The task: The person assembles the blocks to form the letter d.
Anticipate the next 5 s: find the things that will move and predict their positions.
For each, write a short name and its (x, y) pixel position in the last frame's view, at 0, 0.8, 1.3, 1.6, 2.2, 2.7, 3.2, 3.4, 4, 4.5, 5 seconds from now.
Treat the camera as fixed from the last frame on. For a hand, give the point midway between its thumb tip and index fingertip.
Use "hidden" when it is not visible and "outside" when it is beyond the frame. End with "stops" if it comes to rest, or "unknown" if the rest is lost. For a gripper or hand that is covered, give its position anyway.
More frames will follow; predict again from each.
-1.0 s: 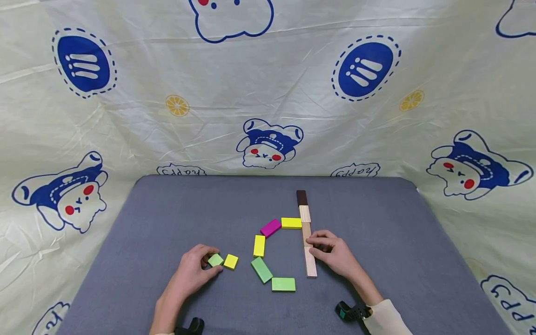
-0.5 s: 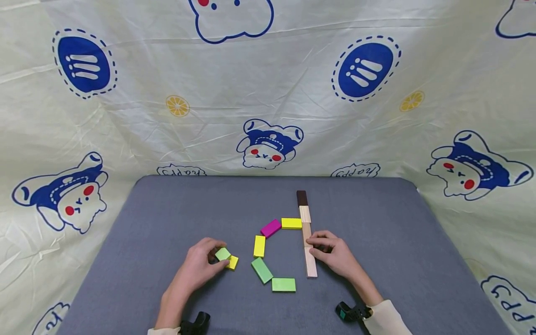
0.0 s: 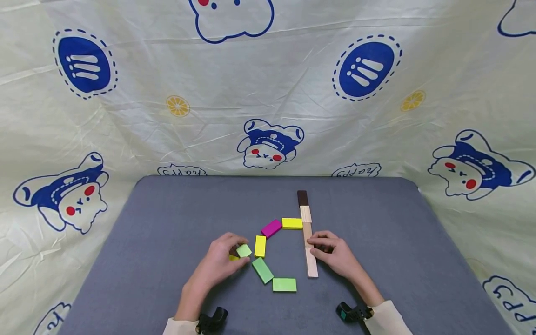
small green square block: (244, 250) (270, 259) (281, 269) (289, 275) (300, 280) (303, 284) stops
left hand: (258, 250) (284, 259) (294, 268) (303, 275) (315, 282) (318, 284) (318, 285) (317, 285) (318, 284) (323, 282) (313, 273)

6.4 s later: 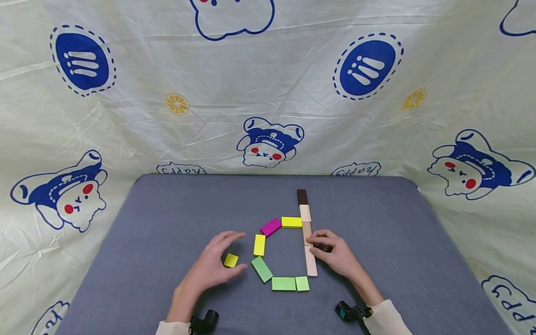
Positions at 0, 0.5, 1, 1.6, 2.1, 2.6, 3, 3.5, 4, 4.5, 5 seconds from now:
small yellow square block: (230, 261) (230, 261) (230, 261) (230, 261) (233, 262) (239, 262) (248, 261) (256, 258) (265, 259) (278, 263) (292, 268)
left hand: (256, 249) (247, 252) (245, 257) (243, 258) (244, 261) (251, 262) (259, 261) (266, 258) (276, 260) (288, 264) (302, 269)

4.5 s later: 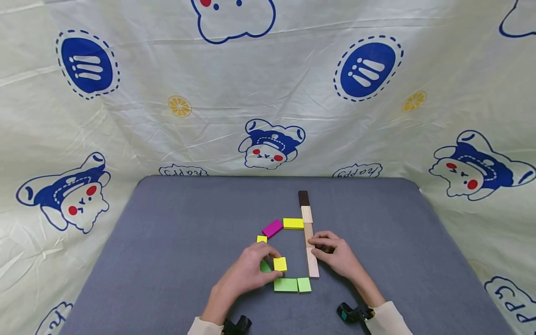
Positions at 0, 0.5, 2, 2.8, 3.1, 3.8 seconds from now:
small yellow square block: (280, 264) (294, 269) (317, 282) stops
left hand: (290, 265) (304, 270) (326, 283) (326, 285) (326, 285) (297, 265)

